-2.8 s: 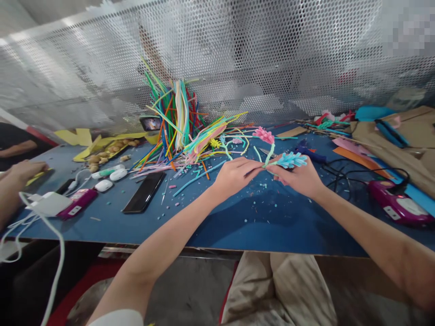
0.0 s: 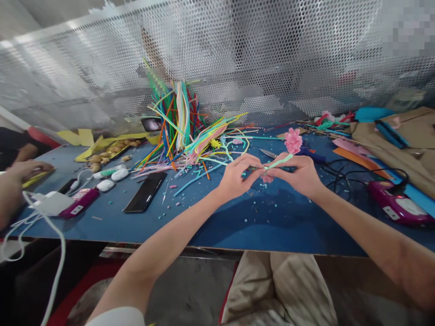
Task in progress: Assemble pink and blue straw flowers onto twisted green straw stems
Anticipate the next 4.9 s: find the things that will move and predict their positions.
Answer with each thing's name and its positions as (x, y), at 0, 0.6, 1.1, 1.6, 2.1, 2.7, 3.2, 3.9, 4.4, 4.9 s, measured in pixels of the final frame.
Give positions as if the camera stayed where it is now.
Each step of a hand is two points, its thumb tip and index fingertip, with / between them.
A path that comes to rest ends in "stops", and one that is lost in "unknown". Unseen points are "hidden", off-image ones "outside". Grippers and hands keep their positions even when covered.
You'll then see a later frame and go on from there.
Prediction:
pink and blue flower bunch with green stems: (273, 164) (275, 161) (275, 160) (280, 167) (276, 162) (282, 157) (277, 171) (274, 154) (269, 164) (271, 166)
left hand: (264, 172)/(264, 169) (263, 170)/(264, 167) (260, 167)/(260, 164) (254, 167)/(255, 169) (254, 168)/(257, 166) (266, 177)/(270, 176) (255, 166)/(257, 166) (258, 164)/(259, 157) (263, 167)/(260, 167) (266, 170)/(262, 171)
right hand: (268, 172)/(267, 174) (269, 166)/(269, 167) (272, 163)/(272, 163) (276, 175)/(277, 177) (275, 167)/(281, 173) (279, 158)/(280, 165) (275, 177)/(277, 179) (276, 157)/(276, 161) (268, 170)/(268, 174) (269, 174)/(270, 176)

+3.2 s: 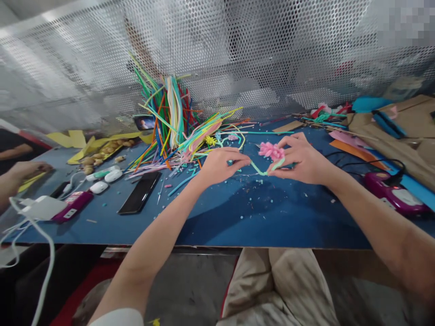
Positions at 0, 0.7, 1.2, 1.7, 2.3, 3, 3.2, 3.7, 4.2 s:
pink and blue flower bunch with green stems: (272, 167) (268, 149) (263, 160) (265, 162) (269, 161) (274, 163) (279, 160) (272, 164) (276, 163)
left hand: (249, 163)/(251, 162) (251, 160)/(252, 153) (256, 163)/(254, 163) (260, 166)/(256, 167) (254, 165)/(255, 158) (257, 167)/(258, 165) (255, 165)/(258, 161) (250, 164)/(258, 163) (254, 170)/(256, 171)
right hand: (269, 173)/(272, 175) (269, 153)/(270, 157) (262, 167)/(263, 171) (263, 170)/(264, 172) (266, 168)/(266, 172) (261, 169)/(261, 173) (265, 162)/(263, 168) (269, 167)/(273, 169) (268, 167)/(266, 172)

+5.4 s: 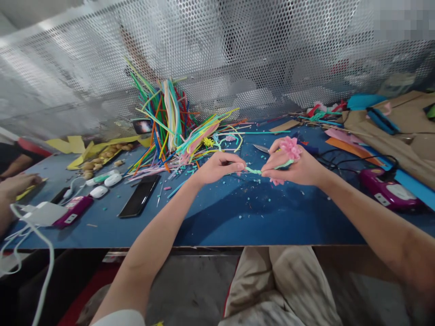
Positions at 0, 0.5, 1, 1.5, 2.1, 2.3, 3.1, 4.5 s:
pink and blue flower bunch with green stems: (273, 168) (269, 158) (259, 158) (238, 150) (255, 155) (257, 158) (254, 166) (257, 143)
left hand: (246, 167)/(246, 173) (192, 136)/(216, 135) (253, 159)/(253, 151) (235, 144)/(237, 148) (250, 164)/(252, 162) (250, 166)/(252, 165) (250, 169)/(253, 172) (255, 171)/(258, 171)
right hand: (263, 176)/(264, 178) (269, 158)/(266, 161) (260, 155)/(261, 161) (283, 135)/(271, 141) (259, 160)/(254, 158) (260, 160)/(257, 160) (262, 174)/(262, 175) (266, 151)/(267, 155)

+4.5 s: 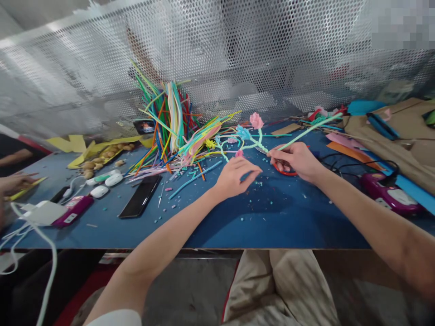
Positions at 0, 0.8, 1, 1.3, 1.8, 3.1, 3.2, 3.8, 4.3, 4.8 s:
pink and blue flower bunch with green stems: (260, 146) (251, 160) (252, 160) (253, 160) (248, 156) (252, 160) (252, 160) (256, 152) (255, 156) (255, 153)
left hand: (258, 173)/(260, 173) (253, 164)/(251, 168) (253, 163)/(253, 169) (255, 164)/(254, 169) (251, 158)/(249, 167) (255, 163)/(253, 172) (254, 162)/(254, 170) (248, 156)/(255, 155) (249, 160)/(244, 152) (247, 162)/(238, 146)
right hand: (269, 154)/(270, 158) (264, 168)/(264, 171) (263, 168)/(262, 171) (262, 167)/(260, 171) (264, 166)/(263, 169) (263, 169)/(262, 169) (265, 167)/(262, 168) (269, 156)/(266, 159) (266, 160)/(265, 162) (265, 159)/(268, 163)

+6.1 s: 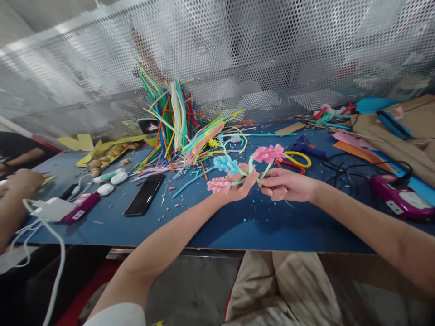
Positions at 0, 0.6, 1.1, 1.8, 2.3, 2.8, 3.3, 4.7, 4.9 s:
pink and blue flower bunch with green stems: (251, 172) (249, 166) (249, 164) (258, 160) (254, 157) (253, 155) (256, 152) (254, 159) (251, 164)
left hand: (258, 175)/(250, 178) (258, 172)/(254, 173) (263, 164)/(257, 177) (263, 170)/(266, 170) (258, 164)/(262, 169) (260, 163)/(264, 160) (260, 162)/(264, 159) (254, 163)/(250, 172) (251, 167)/(248, 175)
right hand: (261, 184)/(264, 188) (259, 177)/(260, 177) (265, 166)/(260, 167) (265, 170)/(267, 177) (260, 169)/(261, 172) (264, 164)/(262, 166) (267, 162)/(267, 168) (261, 168)/(264, 176) (260, 172)/(264, 180)

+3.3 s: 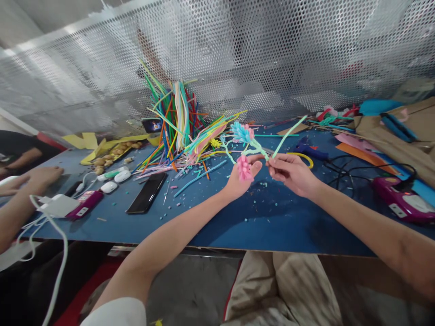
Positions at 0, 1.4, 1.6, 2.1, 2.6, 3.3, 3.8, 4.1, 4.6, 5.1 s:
pink and blue flower bunch with green stems: (258, 152) (256, 160) (253, 164) (250, 163) (251, 166) (254, 163) (253, 159) (249, 157) (250, 158) (254, 159)
left hand: (262, 163)/(265, 159) (256, 163)/(252, 172) (253, 167)/(250, 175) (251, 165)/(248, 177) (254, 171)/(261, 173) (256, 167)/(261, 171) (255, 162)/(260, 168) (253, 159)/(259, 163) (256, 162)/(261, 166) (255, 162)/(262, 165)
right hand: (269, 162)/(269, 168) (263, 168)/(266, 176) (262, 173)/(266, 180) (262, 172)/(264, 177) (265, 173)/(264, 174) (262, 173)/(263, 178) (265, 175)/(262, 177) (263, 174)/(260, 164) (265, 167)/(265, 169) (265, 167)/(268, 173)

